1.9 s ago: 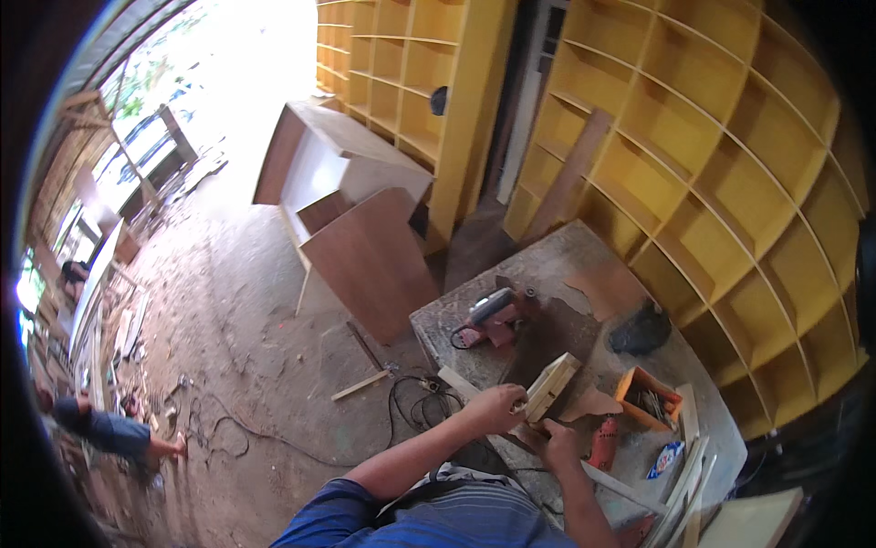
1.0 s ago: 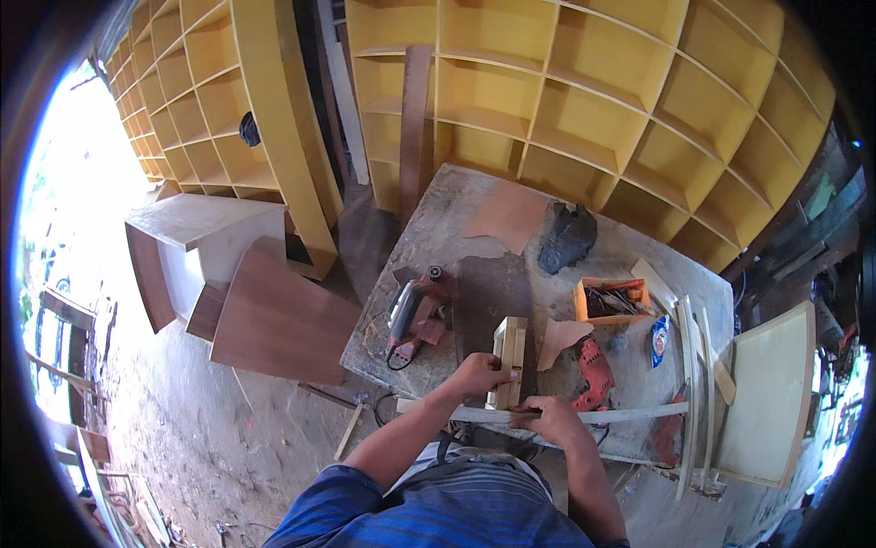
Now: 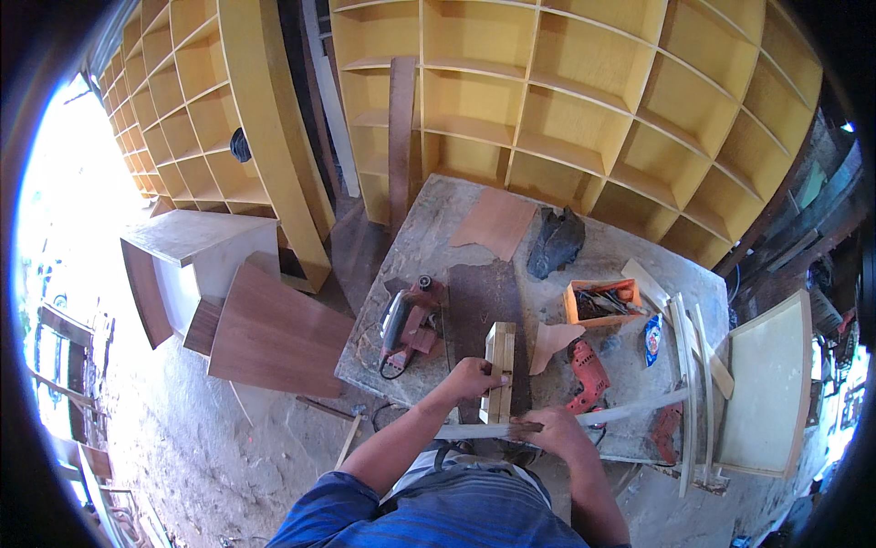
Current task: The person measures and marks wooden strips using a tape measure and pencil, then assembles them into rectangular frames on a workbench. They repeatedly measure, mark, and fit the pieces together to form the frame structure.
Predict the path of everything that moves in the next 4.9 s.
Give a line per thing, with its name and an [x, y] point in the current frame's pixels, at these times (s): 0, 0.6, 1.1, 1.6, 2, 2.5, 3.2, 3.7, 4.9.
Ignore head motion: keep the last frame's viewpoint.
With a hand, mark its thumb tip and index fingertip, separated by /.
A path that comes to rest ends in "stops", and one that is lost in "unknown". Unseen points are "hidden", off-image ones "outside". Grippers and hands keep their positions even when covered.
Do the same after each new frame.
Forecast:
long pale wooden strip: [561, 422] [589, 423] [561, 406] [552, 410] [556, 416] [553, 426] [610, 418] [601, 418] [557, 446]
left hand: [507, 378]/[496, 382] [505, 378]/[496, 381] [508, 378]/[496, 381] [505, 377]/[493, 378] [484, 382]/[478, 381] [492, 376]/[489, 372] [554, 522]/[563, 475] outside/[611, 506] [523, 528]/[498, 525]
right hand: [516, 439]/[521, 422] [588, 424]/[586, 429] [565, 411]/[558, 425] [555, 417]/[551, 435] [558, 417]/[553, 432] [551, 424]/[555, 429] [610, 430]/[613, 424] [604, 423]/[606, 418] [582, 388]/[581, 367]

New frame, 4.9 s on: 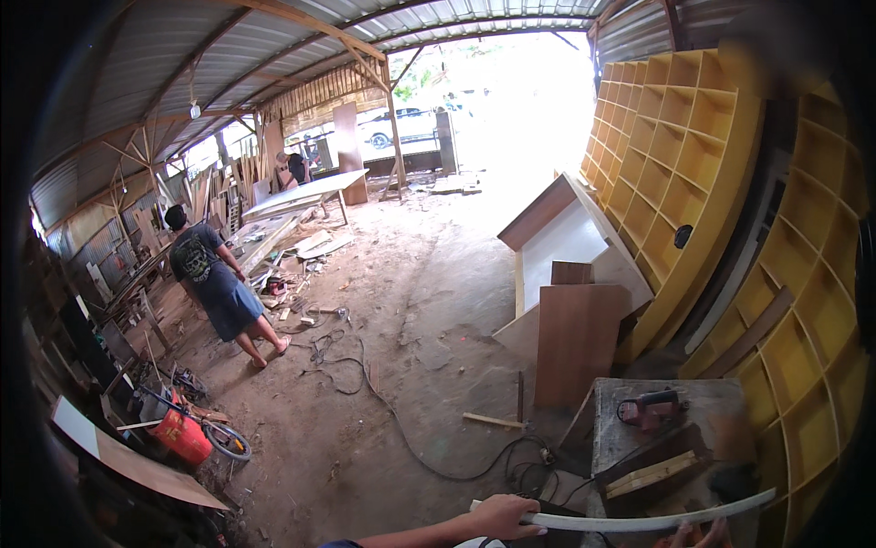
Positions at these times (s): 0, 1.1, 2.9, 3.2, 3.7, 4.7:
long pale wooden strip: [630, 525] [578, 517] [610, 514] [608, 515] [608, 532] outside
left hand: [543, 530]/[532, 515] [512, 520]/[506, 504] [532, 528]/[519, 514] [531, 528]/[519, 514] [525, 538]/[521, 521] outside/[517, 546]
right hand: [675, 522]/[688, 514] [671, 508]/[688, 492] outside outside [603, 546]/[621, 527] outside

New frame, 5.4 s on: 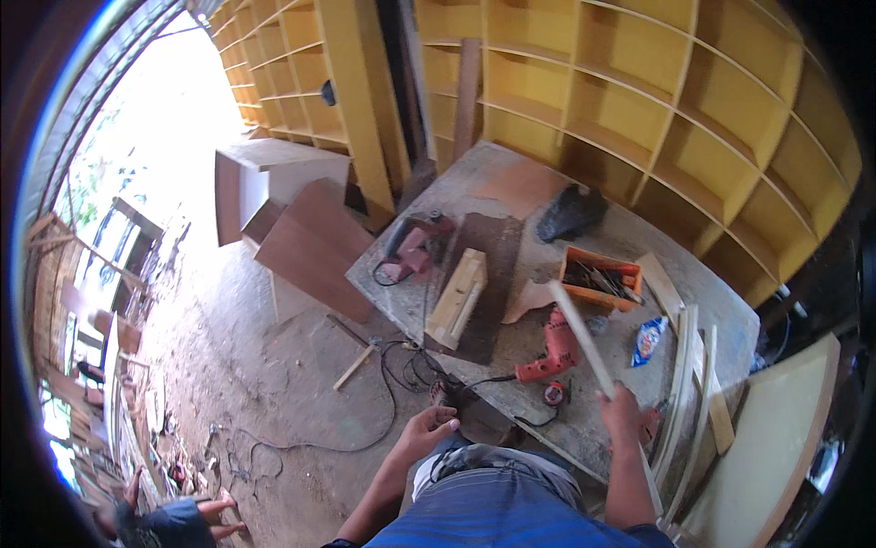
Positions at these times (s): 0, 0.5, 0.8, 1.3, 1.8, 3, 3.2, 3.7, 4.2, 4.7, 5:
long pale wooden strip: [612, 395] [604, 376] stops
red and black tape measure: [554, 393] [557, 396] [560, 385] [501, 406] [566, 401] [507, 348] [510, 350] [509, 349] [513, 353] [523, 362] [531, 369]
left hand: [455, 423]/[453, 412] [460, 418]/[458, 411] [475, 420]/[473, 411] [496, 403]/[498, 394] [470, 387]/[454, 371] [465, 340]/[447, 324] [466, 344]/[450, 328] [465, 344]/[449, 325] [465, 345]/[451, 327] [467, 349]/[450, 328] [467, 356]/[451, 332]
right hand: [600, 395]/[613, 390] [547, 405]/[573, 384] [549, 392]/[570, 372] [496, 414]/[501, 394] [561, 402]/[568, 404] [499, 348]/[515, 351] [499, 349]/[515, 353] [500, 349]/[516, 351] [501, 355]/[518, 356] [516, 365]/[529, 366] [525, 372]/[537, 373]

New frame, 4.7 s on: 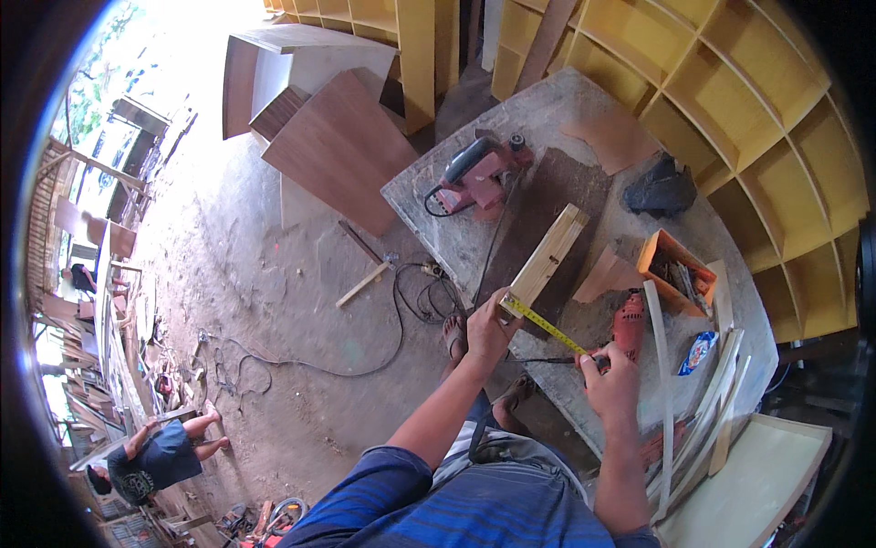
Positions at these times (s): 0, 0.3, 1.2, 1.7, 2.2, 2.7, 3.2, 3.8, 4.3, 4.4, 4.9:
long pale wooden strip: [667, 390] [667, 390] [667, 390] [671, 362] [575, 439] [511, 406] [515, 345] [429, 359] [405, 377] [404, 376] [407, 384]
long pale wooden strip: hidden hidden hidden hidden hidden [701, 443] [690, 420] [702, 410] hidden hidden hidden
red and black tape measure: [600, 363] [608, 378] hidden hidden [603, 431] hidden hidden hidden hidden hidden hidden
left hand: [522, 316]/[508, 289] [520, 324]/[508, 293] [522, 321]/[486, 286] [514, 383]/[507, 366] [587, 437]/[600, 390] [544, 413]/[549, 393] [548, 386]/[552, 373] [504, 380]/[508, 367] [489, 378]/[494, 367] [488, 377]/[493, 364] [491, 386]/[497, 373]
right hand: [585, 359]/[598, 362] [595, 371]/[606, 374] [664, 401]/[682, 396] [664, 402]/[668, 401] [587, 427]/[596, 408] [676, 436]/[675, 435] [656, 453]/[668, 456] [667, 456]/[684, 452] [668, 426]/[683, 417] stops

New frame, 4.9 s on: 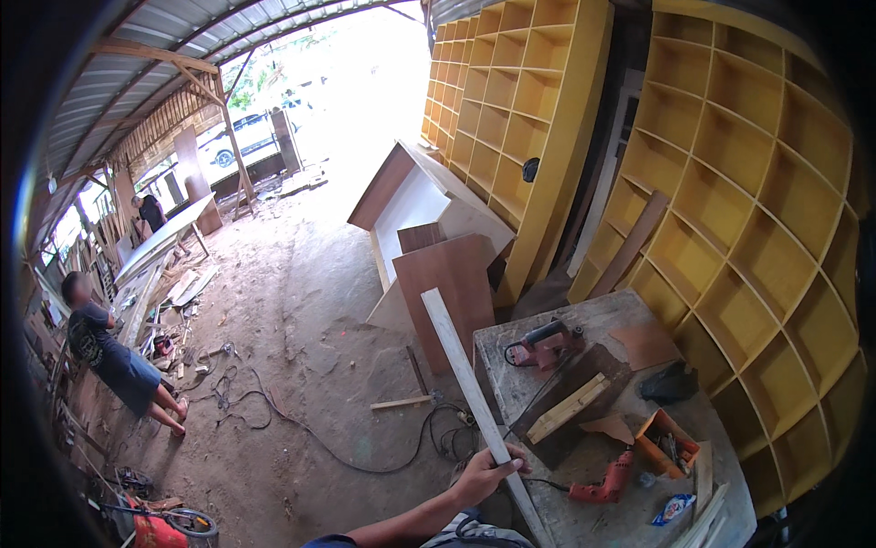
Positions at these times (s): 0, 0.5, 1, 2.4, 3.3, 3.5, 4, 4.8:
long pale wooden strip: [483, 418] [500, 420] [535, 436] [580, 482] [605, 521] [615, 513] [613, 488] [597, 507]
long pale wooden strip: hidden hidden [615, 452] [595, 484] [617, 526] [628, 516] [626, 493] [606, 507]
left hand: [517, 461]/[523, 456] [525, 457]/[531, 458] [545, 464]/[554, 458] [573, 523]/[588, 511] outside/[595, 543] outside/[598, 545] [605, 528]/[613, 523] [607, 499]/[604, 502]
right hand: outside outside [598, 539]/[605, 539] outside/[576, 540] outside outside outside outside

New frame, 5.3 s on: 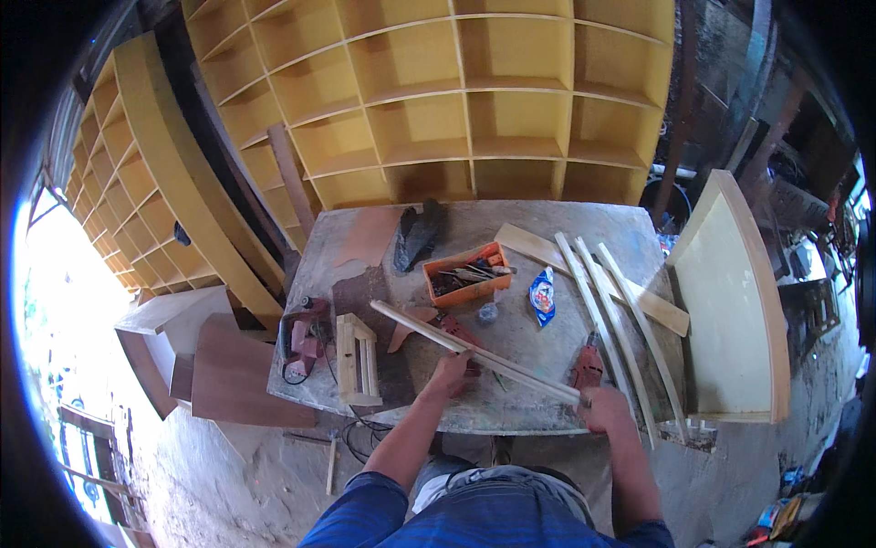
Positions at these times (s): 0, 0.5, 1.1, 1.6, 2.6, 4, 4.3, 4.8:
long pale wooden strip: [474, 356] [492, 361] [492, 361] [492, 361] [446, 331] [392, 360] [426, 387] [457, 400]
long pale wooden strip: [478, 351] [495, 351] [495, 351] [495, 351] [451, 321] [399, 348] [432, 375] [463, 387]
red and black tape measure: hidden hidden [531, 441] [598, 438] [569, 415] [546, 427] [642, 435] [676, 432]
left hand: [469, 347]/[475, 357] [495, 396]/[497, 393] [505, 443]/[502, 437] [439, 360]/[444, 368] [429, 314]/[432, 304] [363, 350]/[390, 325] [256, 328]/[278, 308] [238, 330]/[254, 319]
right hand: [577, 412]/[585, 401] [550, 417]/[568, 375] [523, 457]/[527, 428] [585, 427]/[585, 433] [558, 391]/[553, 397] [527, 406]/[525, 406] [620, 424]/[622, 402] [655, 422]/[658, 397]

